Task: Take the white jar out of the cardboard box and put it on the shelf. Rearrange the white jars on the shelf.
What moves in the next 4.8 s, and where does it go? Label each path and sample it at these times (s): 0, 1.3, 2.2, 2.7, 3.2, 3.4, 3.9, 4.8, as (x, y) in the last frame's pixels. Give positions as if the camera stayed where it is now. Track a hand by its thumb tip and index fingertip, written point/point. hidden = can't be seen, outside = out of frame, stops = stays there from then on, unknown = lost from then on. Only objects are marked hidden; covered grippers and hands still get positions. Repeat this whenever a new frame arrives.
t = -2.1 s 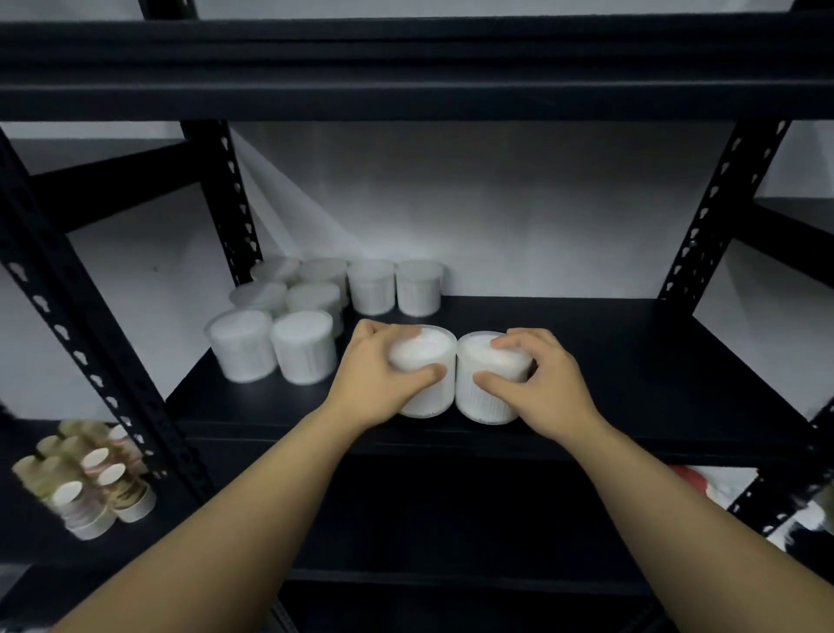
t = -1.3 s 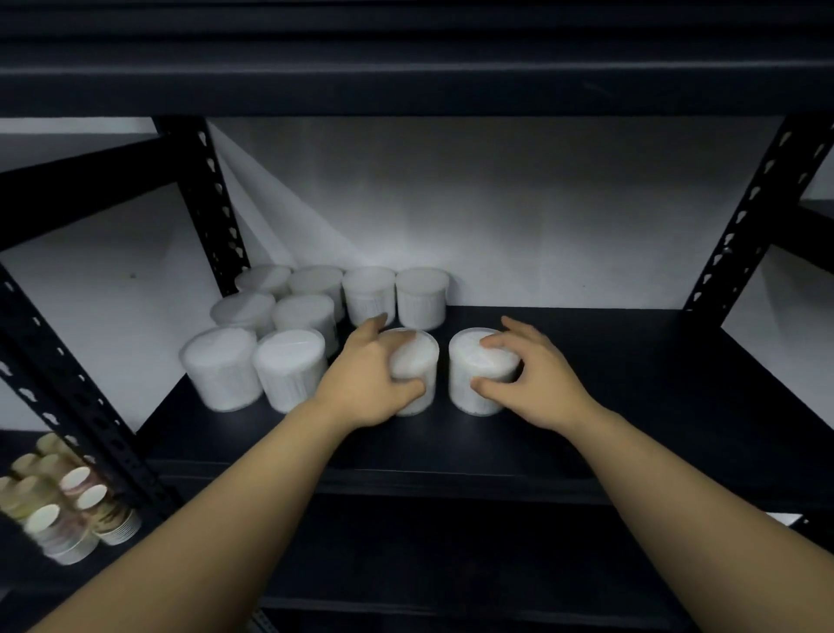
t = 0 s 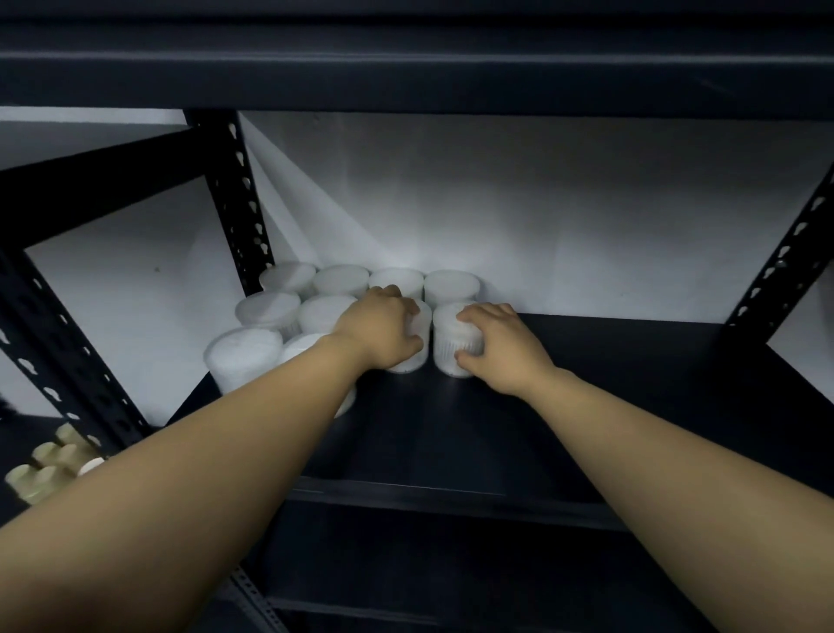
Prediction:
left hand: (419, 338)/(416, 305) outside/(466, 572) outside outside outside outside outside outside
right hand: (460, 353)/(461, 311) outside/(550, 586) outside outside outside outside outside outside

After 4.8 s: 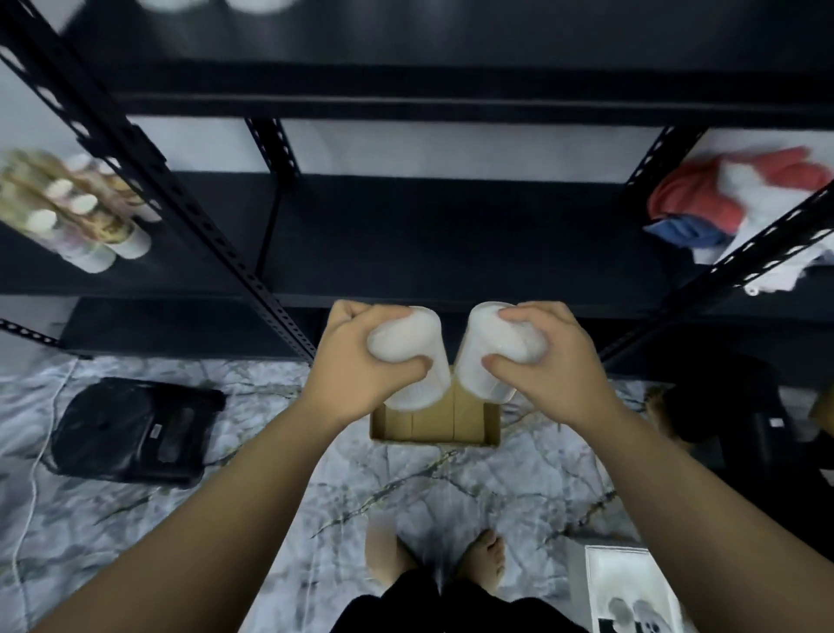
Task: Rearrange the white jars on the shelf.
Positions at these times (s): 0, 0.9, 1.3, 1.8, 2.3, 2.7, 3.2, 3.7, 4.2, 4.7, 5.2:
white plastic jar: (410, 356) (455, 13) outside outside outside outside outside outside outside (487, 3) (499, 9)
white plastic jar: (498, 351) (607, 11) outside outside outside outside outside outside outside outside outside
left hand: (424, 363)/(414, 314) outside outside outside outside outside outside outside outside outside outside
right hand: (487, 362)/(499, 317) (582, 37)/outside outside outside outside outside outside outside outside outside outside

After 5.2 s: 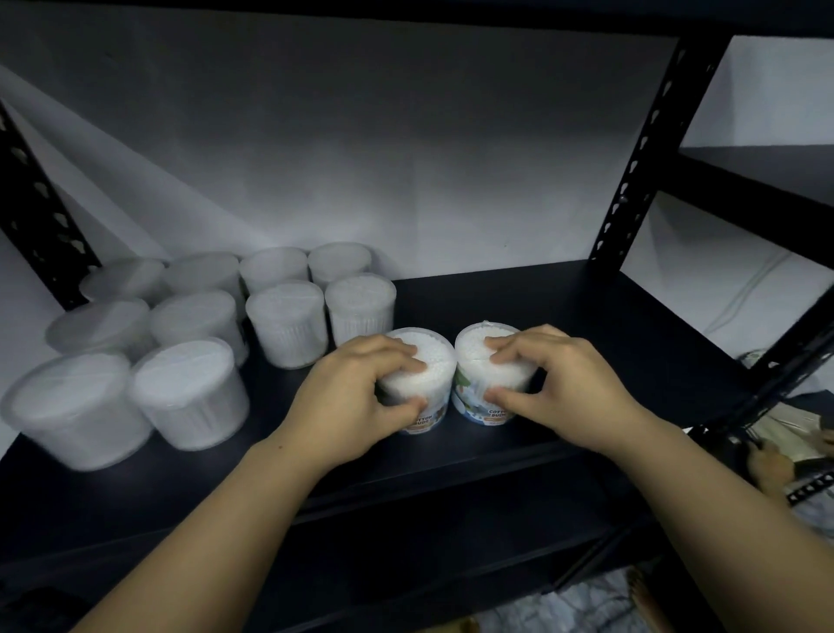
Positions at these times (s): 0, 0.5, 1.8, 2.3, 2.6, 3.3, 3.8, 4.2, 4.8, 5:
white plastic jar: (288, 322) (288, 322) (288, 322) (288, 322) (288, 322) (295, 315) (354, 341) (400, 372) stops
white plastic jar: (361, 307) (361, 307) (361, 307) (361, 307) (361, 307) (366, 315) (425, 341) (472, 370) (481, 371) (483, 377)
white plastic jar: (418, 378) (482, 336) (539, 263) (539, 260) (546, 255) stops
white plastic jar: (491, 373) (546, 330) (586, 257) (590, 252) stops
left hand: (420, 403)/(423, 365) (500, 347)/(500, 317) (563, 263)/(559, 243) (552, 256)/(546, 221) (489, 260)/(474, 223) (352, 333)/(317, 306) (392, 365)/(371, 324) (429, 400)/(414, 367) (415, 400)/(420, 360) (399, 404)/(422, 352)
right hand: (492, 398)/(494, 361) (560, 344)/(557, 317) (599, 259)/(602, 242) (593, 240)/(593, 220) (513, 253)/(507, 230) (374, 310)/(361, 291) (438, 344)/(424, 324) (487, 379)/(471, 353) (515, 392)/(498, 355) (494, 405)/(502, 369)

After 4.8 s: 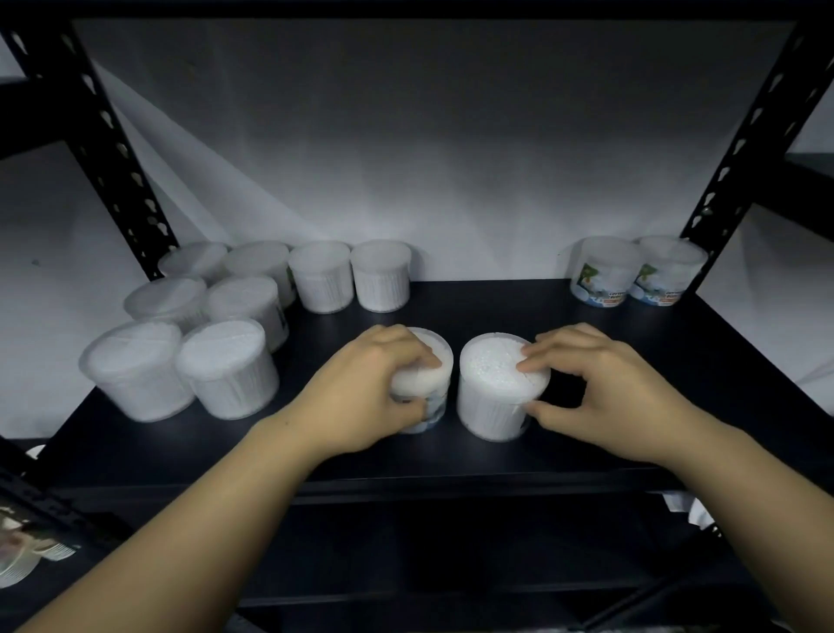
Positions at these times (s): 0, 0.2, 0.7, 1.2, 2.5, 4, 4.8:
white plastic jar: (420, 378) (419, 378) (424, 376) (424, 374) (516, 318) (645, 311) (644, 311)
white plastic jar: (499, 385) (499, 392) (503, 387) (504, 383) (586, 319) (710, 306) (708, 305)
left hand: (423, 405)/(436, 365) (408, 406)/(437, 358) (421, 400)/(436, 360) (409, 396)/(435, 364) (523, 328)/(527, 300) (662, 315)/(661, 288) (660, 314)/(658, 287)
right hand: (530, 414)/(518, 371) (505, 423)/(521, 386) (518, 415)/(511, 370) (511, 403)/(508, 359) (583, 327)/(592, 298) (714, 298)/(720, 289) (714, 300)/(718, 288)

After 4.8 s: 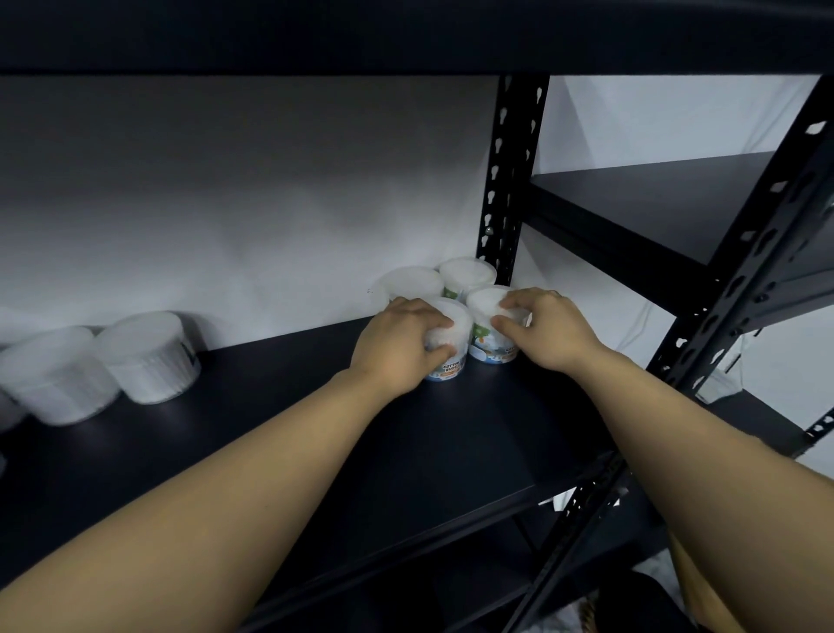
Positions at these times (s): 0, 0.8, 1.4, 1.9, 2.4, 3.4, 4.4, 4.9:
white plastic jar: (59, 376) (59, 376) (64, 373) (136, 427) (167, 479) (184, 478) (184, 466) (223, 464)
white plastic jar: (149, 356) (149, 356) (150, 360) (240, 404) (285, 446) (302, 451) (307, 437) (337, 425)
left hand: (450, 345)/(447, 316) (213, 363)/(200, 326) (80, 407)/(63, 368) (142, 488)/(133, 410) (163, 549)/(160, 476) (172, 526)/(182, 454) (186, 494)/(181, 445) (204, 499)/(215, 448)
right hand: (496, 320)/(502, 306) (278, 346)/(284, 331) (126, 386)/(125, 344) (213, 455)/(205, 399) (256, 523)/(245, 458) (275, 508)/(274, 449) (310, 475)/(294, 438) (324, 473)/(323, 437)

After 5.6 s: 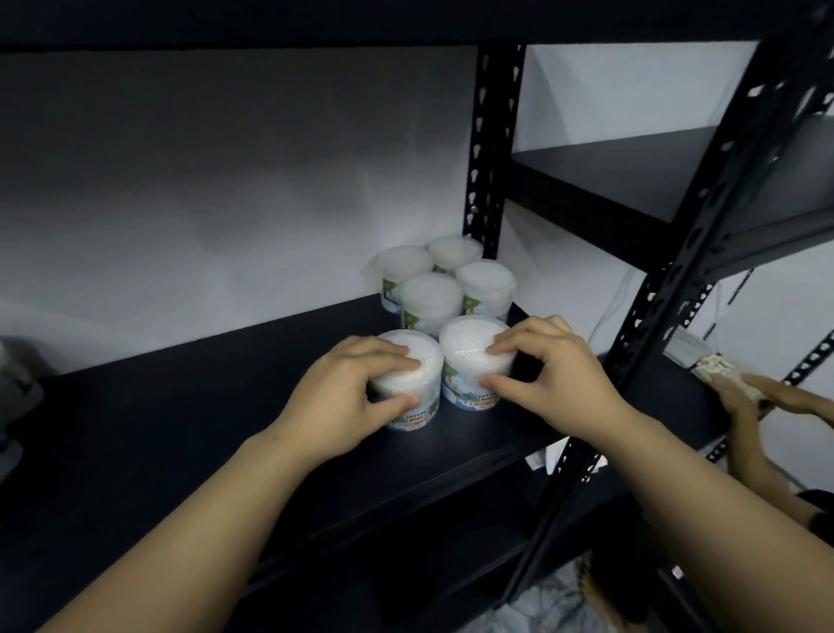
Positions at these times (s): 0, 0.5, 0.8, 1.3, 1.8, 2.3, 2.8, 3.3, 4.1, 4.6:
white plastic jar: (408, 380) (468, 357) (468, 355) (466, 353) (460, 356) stops
white plastic jar: (474, 362) (523, 334) stops
white plastic jar: outside outside outside outside outside outside outside outside (173, 449) (183, 438)
white plastic jar: outside outside outside outside outside outside outside (137, 462) (304, 411) (314, 408)
left hand: (413, 403)/(416, 363) (466, 371)/(481, 334) (468, 367)/(480, 332) (470, 364)/(474, 328) (396, 362)/(384, 308) (10, 528)/outside outside outside (185, 472)/(184, 422) (197, 468)/(186, 425)
right hand: (484, 381)/(489, 354) (522, 328)/(538, 320) (520, 323)/(536, 316) (518, 328)/(536, 316) (445, 334)/(452, 309) (106, 483)/(95, 425) outside (73, 542)/(36, 485) (308, 433)/(276, 411) (267, 455)/(286, 410)

